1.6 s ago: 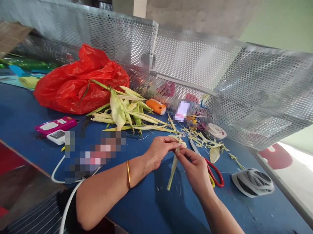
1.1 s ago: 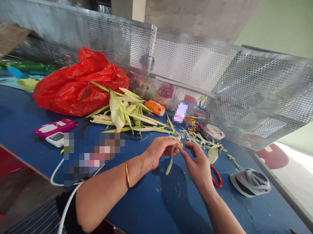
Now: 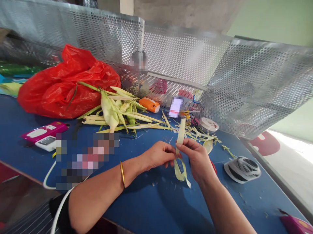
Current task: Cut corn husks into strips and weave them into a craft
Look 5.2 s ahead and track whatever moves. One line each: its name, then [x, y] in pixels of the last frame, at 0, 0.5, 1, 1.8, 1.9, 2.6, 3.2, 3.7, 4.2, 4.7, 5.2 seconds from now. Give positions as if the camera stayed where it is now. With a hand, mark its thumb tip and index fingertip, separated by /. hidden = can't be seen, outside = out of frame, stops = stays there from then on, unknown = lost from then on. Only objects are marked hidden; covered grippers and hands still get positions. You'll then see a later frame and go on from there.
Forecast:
woven corn husk strips: [179, 156] [176, 154] [162, 141] [170, 144] [171, 144] [172, 146] [173, 147] [172, 149] [170, 150] [173, 148] [174, 145]
left hand: [179, 158]/[180, 162] [176, 147]/[174, 155] [167, 132]/[170, 137] [171, 136]/[173, 142] [171, 137]/[173, 143] [171, 141]/[171, 144] [173, 139]/[173, 144] [175, 139]/[177, 145] [173, 143]/[171, 149] [180, 149]/[175, 152] [181, 146]/[176, 150]
right hand: [176, 144]/[178, 147] [177, 147]/[176, 149] [166, 156]/[161, 156] [178, 144]/[178, 151] [178, 143]/[179, 151] [178, 144]/[180, 153] [176, 141]/[176, 149] [172, 142]/[172, 146] [173, 151]/[169, 145] [177, 142]/[181, 153] [179, 143]/[182, 153]

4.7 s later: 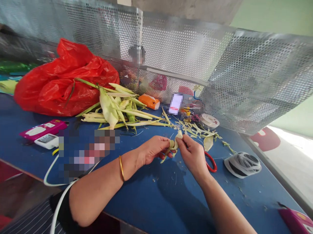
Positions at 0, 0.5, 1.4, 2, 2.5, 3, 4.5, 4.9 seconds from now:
woven corn husk strips: [174, 144] [174, 142] [172, 143] [175, 140] [168, 136] [172, 137] [174, 139] [174, 140]
left hand: [180, 146]/[175, 149] [181, 142]/[176, 147] [174, 138]/[173, 141] [183, 146]/[179, 142] [173, 135]/[171, 135] [177, 138]/[171, 137] [175, 141]/[171, 139] [176, 143]/[170, 136]
right hand: [178, 139]/[181, 149] [179, 140]/[182, 149] [175, 139]/[181, 152] [177, 137]/[181, 152] [177, 141]/[172, 138] [185, 135]/[180, 135] [177, 141]/[177, 145] [175, 141]/[177, 137]

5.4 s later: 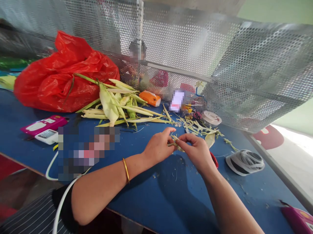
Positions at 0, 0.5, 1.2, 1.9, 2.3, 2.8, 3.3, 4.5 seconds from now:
woven corn husk strips: [175, 141] [180, 151] [180, 150] [175, 138] [176, 140] [169, 131] [170, 131] [174, 136]
left hand: [175, 148]/[177, 131] [180, 157]/[180, 159] [189, 153]/[183, 160] [183, 141]/[173, 149] [182, 144]/[178, 150] [176, 135]/[177, 133] [178, 134]/[177, 133] [179, 136]/[174, 136]
right hand: [177, 139]/[177, 143] [178, 136]/[179, 142] [183, 131]/[184, 135] [178, 132]/[176, 141] [182, 132]/[185, 141] [171, 139]/[171, 145] [169, 139]/[171, 147] [174, 141]/[175, 147]

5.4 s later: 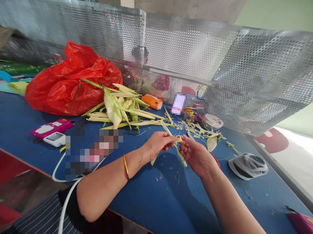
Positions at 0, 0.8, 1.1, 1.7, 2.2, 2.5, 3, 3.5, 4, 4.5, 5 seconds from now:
woven corn husk strips: [176, 140] [179, 147] [179, 149] [183, 152] [183, 155] [180, 145] [174, 136] [174, 135] [175, 136] [175, 136] [179, 146]
left hand: [182, 138]/[175, 143] [188, 146]/[175, 151] [188, 148]/[179, 154] [187, 155]/[185, 163] [187, 162]/[179, 169] [186, 144]/[186, 150] [182, 137]/[183, 137] [181, 135]/[181, 135] [182, 136]/[176, 142] [182, 136]/[175, 142] [188, 146]/[183, 155]
right hand: [182, 135]/[181, 137] [185, 135]/[187, 141] [185, 134]/[187, 143] [176, 140]/[179, 147] [176, 141]/[177, 146] [191, 133]/[188, 134] [175, 142]/[173, 145] [180, 139]/[180, 148] [182, 140]/[180, 145] [185, 141]/[183, 147] [180, 139]/[177, 143]

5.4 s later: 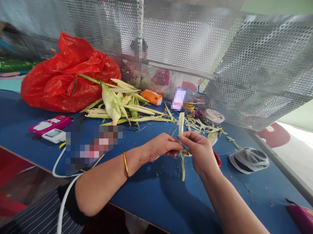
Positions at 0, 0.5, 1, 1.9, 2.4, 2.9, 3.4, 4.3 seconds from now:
woven corn husk strips: [181, 146] [182, 150] [178, 141] [175, 130] [174, 129] [172, 130] [172, 131] [181, 138]
left hand: [186, 149]/[180, 155] [187, 152]/[183, 160] [184, 138]/[181, 144] [182, 131]/[183, 131] [179, 130]/[179, 130] [178, 135]/[178, 136] [176, 136]/[176, 136] [186, 140]/[180, 145]
right hand: [178, 136]/[181, 140] [176, 135]/[179, 140] [183, 136]/[182, 142] [174, 137]/[174, 143] [184, 133]/[183, 137] [183, 135]/[181, 139] [185, 135]/[182, 141] [181, 133]/[182, 139]

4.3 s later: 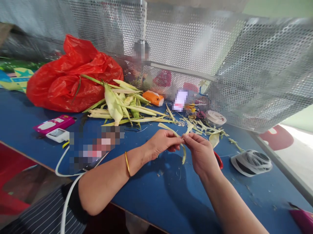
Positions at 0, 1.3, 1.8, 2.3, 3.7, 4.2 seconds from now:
woven corn husk strips: [182, 139] [175, 132] [184, 130] [181, 131] [180, 141] [182, 149]
left hand: [188, 141]/[182, 146] [181, 133]/[180, 132] [178, 131]/[183, 136] [183, 130]/[179, 132] [184, 138]/[183, 140] [185, 149]/[180, 158]
right hand: [183, 134]/[184, 140] [173, 138]/[175, 148] [185, 133]/[183, 133] [185, 135]/[182, 133] [187, 132]/[186, 131] [184, 136]/[182, 139]

